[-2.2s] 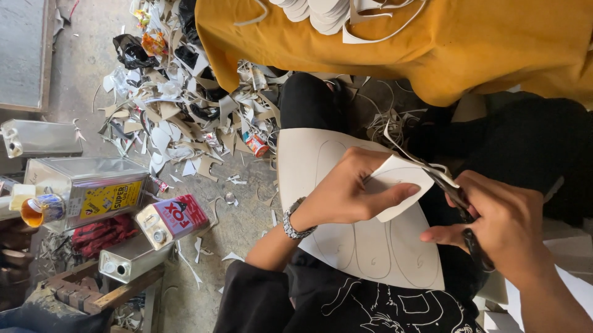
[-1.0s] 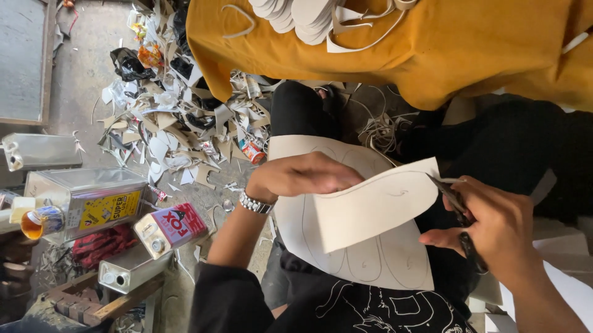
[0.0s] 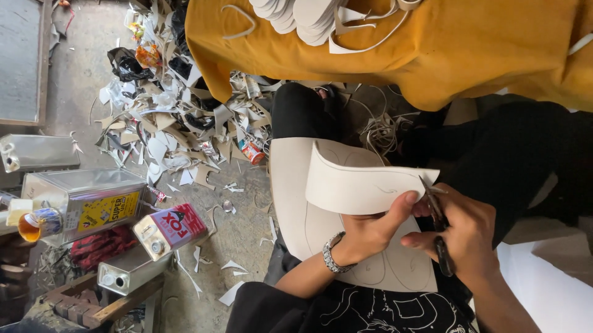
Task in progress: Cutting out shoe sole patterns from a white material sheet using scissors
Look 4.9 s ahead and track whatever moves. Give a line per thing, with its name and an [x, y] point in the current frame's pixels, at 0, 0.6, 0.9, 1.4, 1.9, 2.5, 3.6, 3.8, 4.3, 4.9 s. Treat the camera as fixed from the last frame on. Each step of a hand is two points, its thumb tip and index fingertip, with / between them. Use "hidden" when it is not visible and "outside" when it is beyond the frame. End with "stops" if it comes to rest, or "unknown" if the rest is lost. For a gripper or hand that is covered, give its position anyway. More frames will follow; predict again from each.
white shoe sole cutout: [363, 187] [356, 181] [337, 179] [342, 169] [353, 164] [348, 152] [346, 146] [352, 147] stops
left hand: [415, 201]/[416, 193] [405, 204]/[403, 187] [390, 198]/[404, 184] [397, 208]/[401, 191] [385, 189]/[384, 183] [395, 193]/[394, 183] [385, 181]/[385, 190] [387, 184]/[389, 188] [389, 185]/[389, 190] [377, 174]/[373, 191]
right hand: [394, 243]/[418, 200] [399, 246]/[424, 208] [399, 256]/[426, 208] [400, 253]/[434, 216] [403, 246]/[441, 221] [400, 238]/[444, 219] [392, 236]/[433, 214] [388, 234]/[429, 208] [387, 235]/[423, 206] [385, 238]/[426, 214]

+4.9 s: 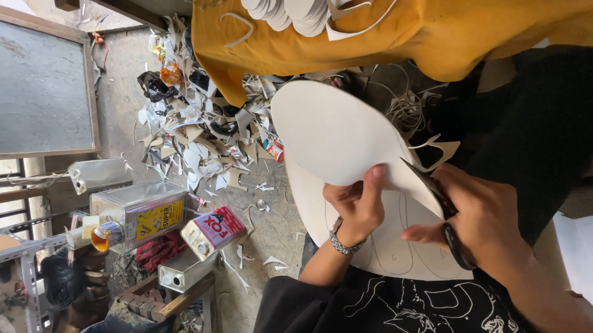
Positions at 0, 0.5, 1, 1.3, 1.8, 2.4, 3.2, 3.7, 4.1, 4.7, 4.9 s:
black-handled scissors: [444, 202] [442, 200] [440, 200] [435, 216] [426, 219] [432, 211] [435, 210] [436, 207] [431, 218] stops
white shoe sole cutout: [350, 143] [353, 145] [357, 147] [345, 138] [353, 148] [368, 155] [383, 162] [386, 160] [375, 162] [370, 168] [369, 171]
left hand: [377, 167]/[376, 185] [383, 165]/[387, 176] [383, 167]/[385, 172] [359, 158]/[362, 168] [365, 163]/[363, 177] [389, 172]/[386, 186] [400, 183]/[397, 193] [401, 184]/[399, 183] [397, 175]/[389, 165] [391, 173]/[390, 177] [392, 176]/[384, 175]
right hand: [394, 232]/[440, 202] [392, 219]/[439, 202] [393, 229]/[437, 199] [402, 250]/[419, 199] [396, 234]/[397, 206] [392, 236]/[415, 210] [391, 241]/[416, 188] [393, 241]/[416, 193] [396, 240]/[408, 202] [399, 246]/[413, 216] [399, 242]/[422, 229]

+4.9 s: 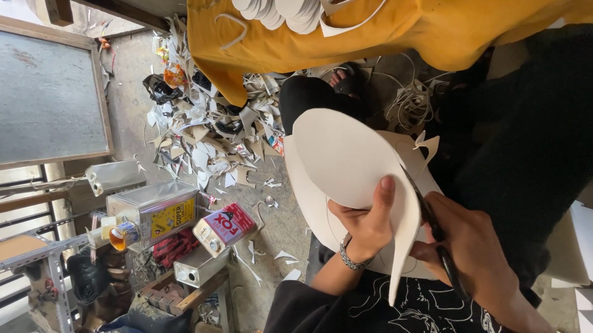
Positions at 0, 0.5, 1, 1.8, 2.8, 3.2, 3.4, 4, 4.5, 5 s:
black-handled scissors: [434, 225] [437, 225] [439, 225] [430, 226] [433, 223] [434, 222] [437, 224] [440, 223] [445, 218] [448, 213]
white shoe sole cutout: [366, 176] [372, 178] [378, 182] [363, 174] [370, 185] [372, 187] [375, 188] [380, 190] [387, 192] [392, 190]
left hand: [389, 182]/[381, 180] [398, 191]/[383, 174] [406, 199]/[392, 179] [381, 177]/[379, 174] [394, 191]/[363, 181] [396, 195]/[362, 185] [397, 197]/[385, 182] [400, 200]/[392, 185] [408, 202]/[402, 191] [411, 204]/[405, 189]
right hand: [399, 249]/[425, 233] [393, 254]/[419, 215] [399, 268]/[422, 215] [387, 255]/[418, 218] [392, 261]/[427, 224] [402, 261]/[430, 227] [400, 263]/[429, 222] [406, 258]/[436, 228] [411, 260]/[444, 223] [410, 258]/[447, 217]

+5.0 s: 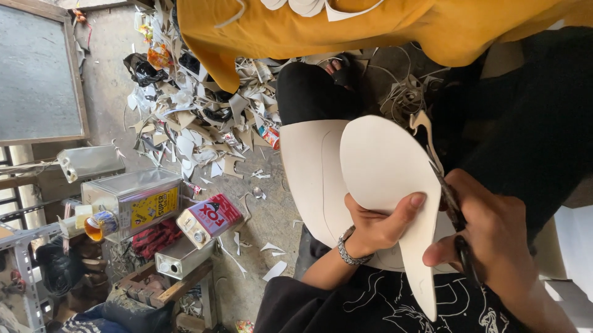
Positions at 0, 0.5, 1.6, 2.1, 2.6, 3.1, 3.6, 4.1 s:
black-handled scissors: [454, 211] [458, 211] [490, 180] [452, 205] [458, 205] [462, 200] [467, 133] [503, 47]
white shoe sole cutout: [398, 185] [401, 186] [402, 177] [399, 172] [406, 174] [404, 175] [408, 132] [428, 59]
left hand: [417, 200]/[412, 184] [418, 200]/[414, 184] [414, 193]/[409, 178] [414, 187]/[409, 168] [421, 192]/[418, 173] [418, 188]/[415, 172] [428, 180]/[411, 162] [384, 142]/[389, 118]
right hand: [416, 255]/[451, 214] [418, 247]/[465, 232] [451, 213]/[462, 184] [415, 237]/[443, 208] [420, 230]/[445, 207] [432, 219]/[447, 209] [431, 127]/[435, 146] [477, 43]/[477, 50]

